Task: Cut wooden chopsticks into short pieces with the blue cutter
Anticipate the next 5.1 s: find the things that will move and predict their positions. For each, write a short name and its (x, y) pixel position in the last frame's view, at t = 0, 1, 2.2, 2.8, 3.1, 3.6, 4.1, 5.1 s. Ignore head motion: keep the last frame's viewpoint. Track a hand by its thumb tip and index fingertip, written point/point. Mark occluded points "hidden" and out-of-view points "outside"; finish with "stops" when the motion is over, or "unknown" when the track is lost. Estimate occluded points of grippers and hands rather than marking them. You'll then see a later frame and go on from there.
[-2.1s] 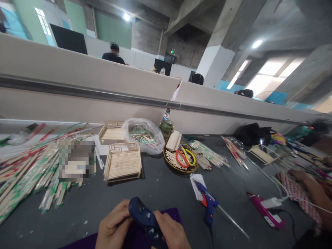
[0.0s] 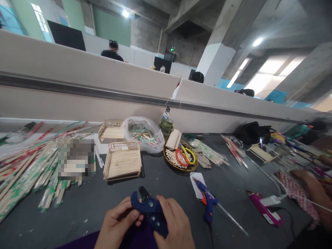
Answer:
blue cutter: (151, 211) (186, 188) (212, 246) (172, 224) (173, 217) stops
short wooden chopstick piece: hidden (136, 200) (126, 193) (114, 190) (97, 189) (89, 190) (110, 188) (137, 201)
left hand: (142, 210)/(144, 211) (138, 204)/(139, 199) (130, 198)/(130, 197) (119, 196)/(117, 191) (104, 192)/(101, 189) (98, 190)/(94, 189) (114, 192)/(113, 191) (135, 204)/(141, 207)
right hand: (164, 231)/(157, 198) (177, 203)/(176, 187) (193, 236)/(196, 212) (170, 221)/(178, 202) (159, 230)/(155, 229) (159, 200)/(153, 190) (143, 204)/(139, 215) (156, 184)/(153, 186)

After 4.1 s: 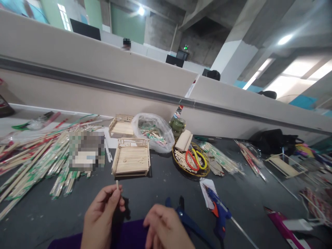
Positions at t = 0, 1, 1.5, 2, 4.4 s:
short wooden chopstick piece: (117, 185) (144, 202) (140, 196) (141, 197) hidden
left hand: (122, 190)/(120, 188) (143, 206)/(148, 209) (141, 203)/(142, 197) (143, 204)/(145, 199) (131, 206)/(128, 209)
right hand: (151, 207)/(145, 218) (166, 187)/(161, 188) (192, 208)/(183, 204) unknown

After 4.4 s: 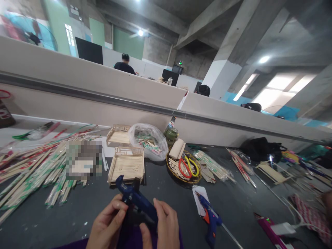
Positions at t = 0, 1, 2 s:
blue cutter: hidden (157, 209) (144, 221)
left hand: (126, 209)/(123, 213) (137, 214)/(139, 221) (132, 214)/(137, 219)

